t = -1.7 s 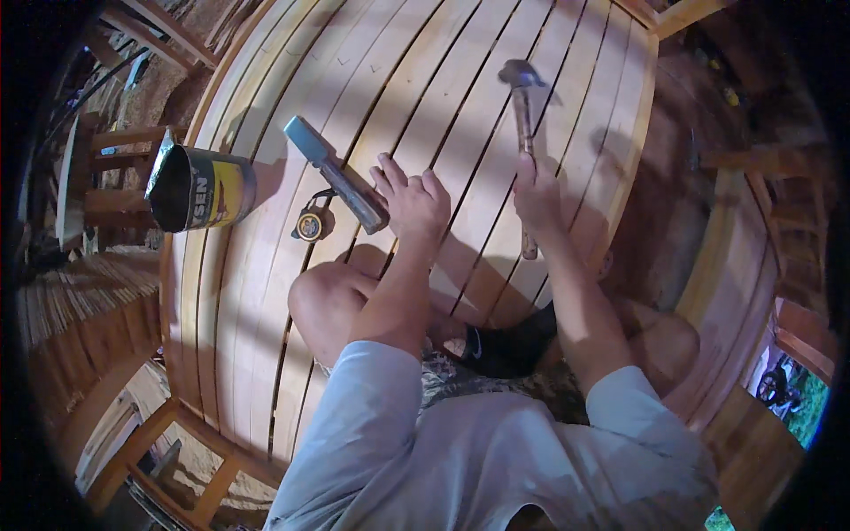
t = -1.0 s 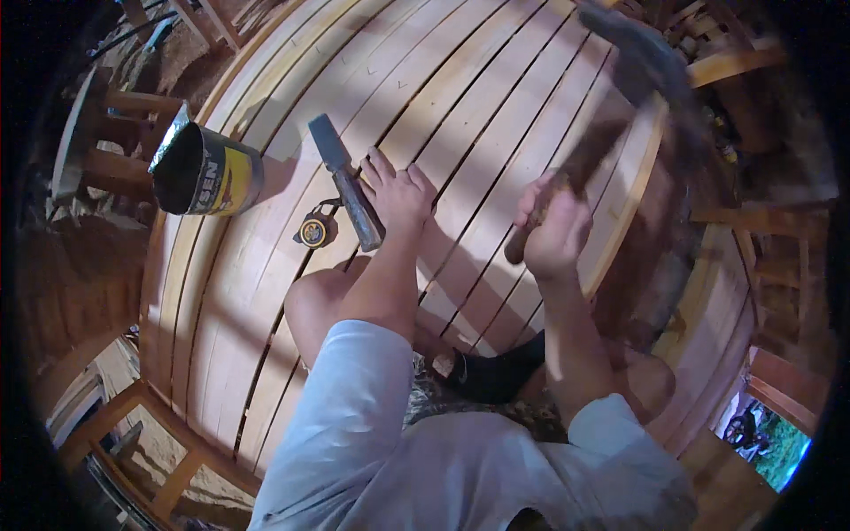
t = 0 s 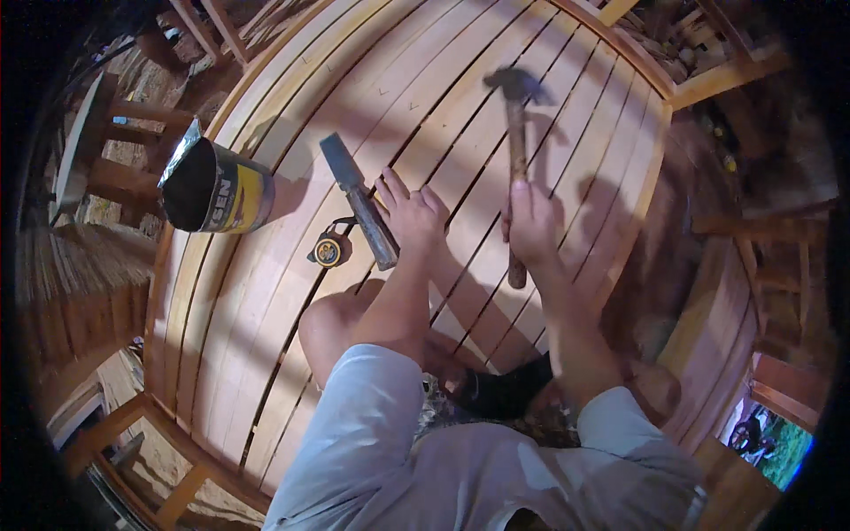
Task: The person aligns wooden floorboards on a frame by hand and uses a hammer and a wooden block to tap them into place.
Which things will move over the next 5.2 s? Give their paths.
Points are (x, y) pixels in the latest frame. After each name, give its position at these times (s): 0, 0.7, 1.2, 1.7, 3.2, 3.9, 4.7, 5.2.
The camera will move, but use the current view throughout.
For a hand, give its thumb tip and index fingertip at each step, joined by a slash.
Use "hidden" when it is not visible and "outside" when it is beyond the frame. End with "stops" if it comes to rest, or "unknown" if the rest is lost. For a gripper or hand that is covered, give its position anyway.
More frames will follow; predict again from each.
claw hammer with wooden handle: (517, 153) (473, 159) (476, 155) (525, 262) (553, 262) stops
wide chisel with wooden handle: (357, 199) (357, 199) (357, 199) (357, 199) (357, 199) (357, 199) (376, 182) (398, 180)
black and yellow tape measure: (329, 250) (329, 250) (329, 250) (329, 250) (488, 284) (455, 250) (488, 201) (488, 201)
left hand: (426, 188)/(411, 188) (431, 186)/(421, 190) (426, 189)/(410, 189) (350, 186)/(354, 180) (288, 294)/(269, 279) (256, 378)/(246, 380) (254, 393)/(240, 403) (253, 391)/(250, 397)
right hand: (516, 186)/(506, 203) (484, 179)/(484, 191) (479, 180)/(482, 190) (488, 263)/(485, 278) (481, 275)/(491, 279) (467, 242)/(483, 219) (394, 223)/(415, 205) (413, 219)/(430, 205)

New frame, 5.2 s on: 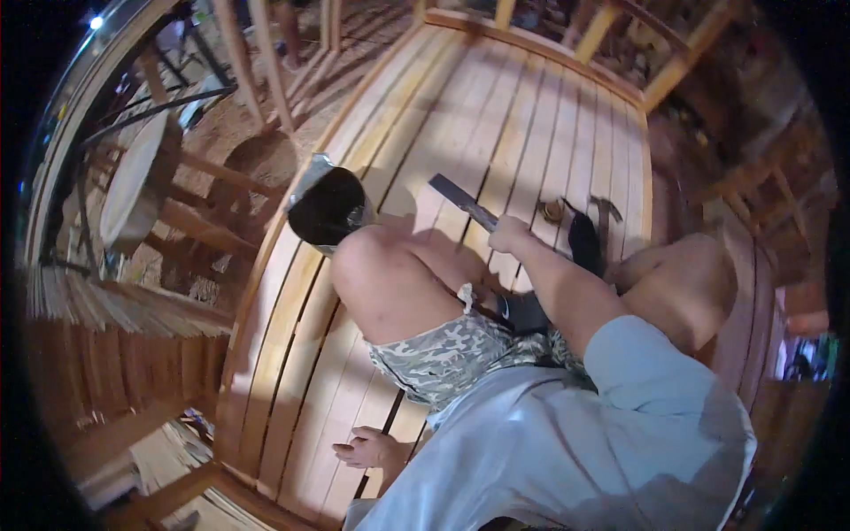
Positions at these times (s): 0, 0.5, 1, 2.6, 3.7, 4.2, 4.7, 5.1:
wide chisel with wooden handle: (478, 212) (474, 222) (468, 224) (497, 250) (498, 238) (386, 190) (355, 200) (366, 176)
green and yellow paint can: (329, 207) (329, 207) (321, 213) (549, 111) stops
left hand: (353, 432)/(346, 442) (343, 429)/(336, 442) (301, 226)/(311, 240) (333, 230)/(314, 245) (415, 176)/(404, 196) (386, 201)/(379, 197) (363, 171)/(367, 178) (353, 157)/(360, 161)
right hand: (494, 241)/(503, 230) (475, 252)/(493, 236) (480, 250)/(487, 232) (575, 204)/(581, 201) (487, 257)/(494, 239) (645, 159)/(645, 148) (557, 133)/(548, 109) (558, 142)/(548, 124)

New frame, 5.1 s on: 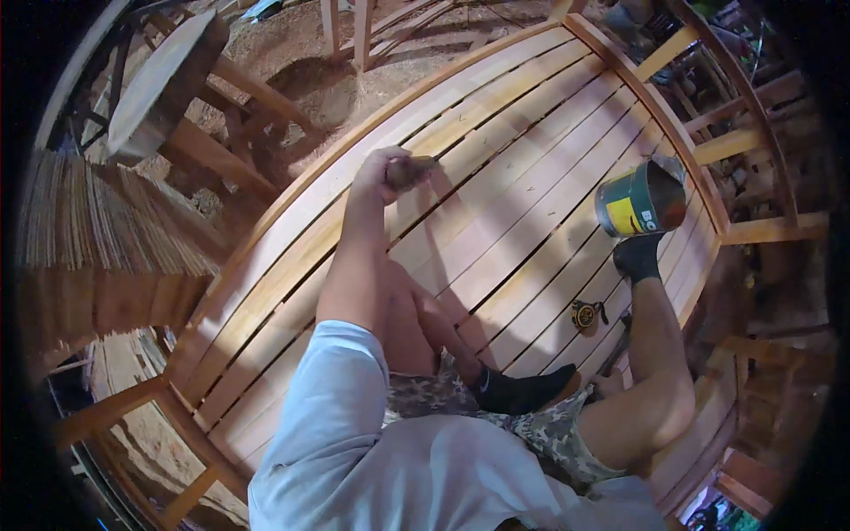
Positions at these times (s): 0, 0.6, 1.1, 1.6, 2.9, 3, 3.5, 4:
wide chisel with wooden handle: (412, 171) (429, 177) (396, 143) (400, 143) (395, 176) (391, 166) (381, 148) (394, 140)
left hand: (405, 156)/(411, 161) (422, 147)/(433, 155) (419, 140)/(409, 132) (418, 119)/(408, 124) (420, 152)/(408, 146) (409, 139)/(395, 140) (386, 119)/(375, 125) (409, 121)/(396, 127)
right hand: (624, 236)/(626, 212) (623, 235)/(623, 219) (627, 220)/(620, 209) (660, 249)/(662, 228) (374, 168)/(375, 162) (373, 163)/(376, 152) (653, 250)/(659, 234) (630, 240)/(628, 228)

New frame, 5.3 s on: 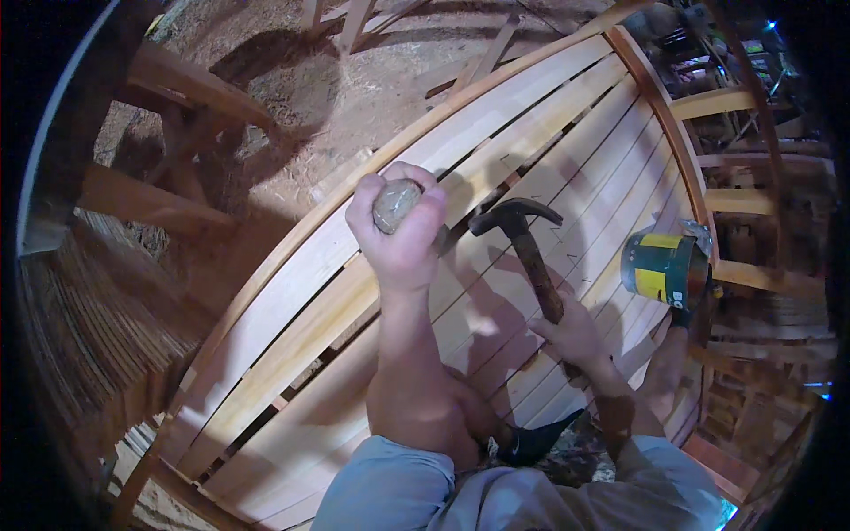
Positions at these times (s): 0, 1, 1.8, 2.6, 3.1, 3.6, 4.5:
claw hammer with wooden handle: (537, 272) (561, 222) (557, 204) (563, 270) (559, 421) (598, 407) (589, 434)
wide chisel with wooden handle: (400, 208) (450, 217) (447, 222) (495, 295) (592, 382) (580, 477) (632, 346)
yellow-streaked wooden board: (485, 166) (497, 165) (491, 170) (505, 178) (455, 213) stops
left hand: (435, 192)/(409, 204) (462, 188)/(442, 200) (459, 194)/(442, 205) (443, 259)/(410, 241) (511, 358)/(533, 330) (564, 470)/(582, 464) (276, 374)/(241, 362)
right hand: (537, 324)/(545, 296) (552, 270)/(552, 274) (545, 238)/(544, 246) (547, 304)/(546, 312) (553, 450)/(556, 452) (555, 411)/(549, 399) (615, 341)/(632, 328)

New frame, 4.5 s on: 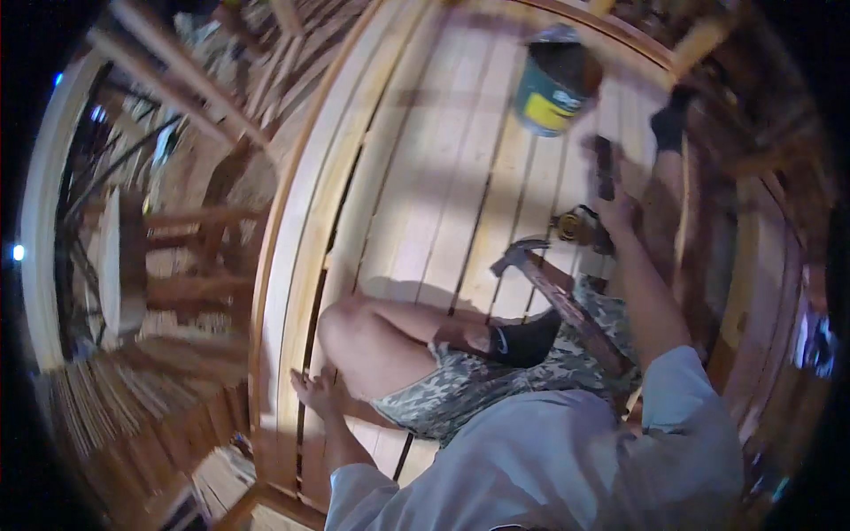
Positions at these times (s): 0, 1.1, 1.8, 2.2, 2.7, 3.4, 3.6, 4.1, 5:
cream wooden board: (384, 119) (369, 204) (368, 193) (364, 158) stops
pale wooden board: (416, 122) (416, 122) (416, 122) (407, 167) (399, 194) (390, 193) (396, 193) (398, 158) (398, 158)
pale pink wooden board: (448, 126) (448, 126) (448, 126) (448, 126) (448, 126) (448, 126) (448, 126) (433, 161) (435, 167)
left hand: (311, 375)/(282, 375) (336, 385)/(303, 386) (332, 379)/(303, 383) (367, 390)/(339, 386) (360, 390)/(326, 393) (362, 389)/(331, 397) (362, 388)/(329, 396) (369, 390)/(352, 383) (354, 389)/(359, 370)
right hand: (584, 194)/(599, 171) (378, 259)/(374, 225) (375, 258)/(373, 221) (397, 279)/(404, 238) (392, 278)/(397, 240) (389, 277)/(399, 235) (391, 276)/(401, 235) (433, 290)/(417, 264) (440, 287)/(427, 269)

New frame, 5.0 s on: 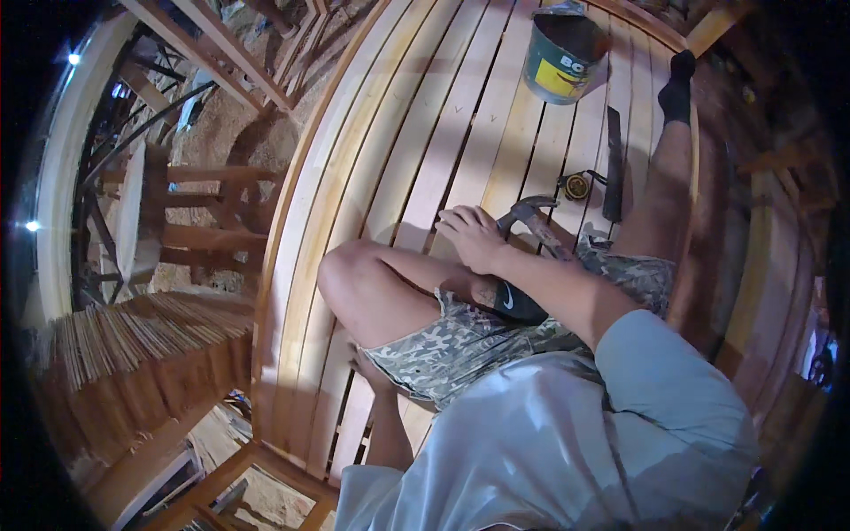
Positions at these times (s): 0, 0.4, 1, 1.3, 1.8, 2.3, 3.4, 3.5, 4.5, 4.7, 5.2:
pale wooden board: (417, 125) (417, 125) (417, 125) (417, 125) (417, 125) (401, 141) (392, 120) stops
pale pink wooden board: (483, 134) (481, 125) (476, 132) (475, 119) (470, 133) stops
left hand: (360, 348)/(366, 330) (405, 373)/(398, 356) (410, 368)/(391, 355) (396, 363)/(366, 353) (386, 362)/(358, 359) (385, 369)/(377, 369) (394, 370)/(372, 372) (393, 370)/(371, 373) (385, 362)/(369, 366) (391, 367)/(374, 369) (388, 363)/(363, 369)
right hand: (451, 246)/(439, 227) (472, 246)/(452, 219) (462, 248)/(450, 219) (452, 246)/(442, 211) (434, 240)/(442, 200) (436, 240)/(449, 200) (438, 245)/(446, 204) (436, 245)/(445, 204) stops

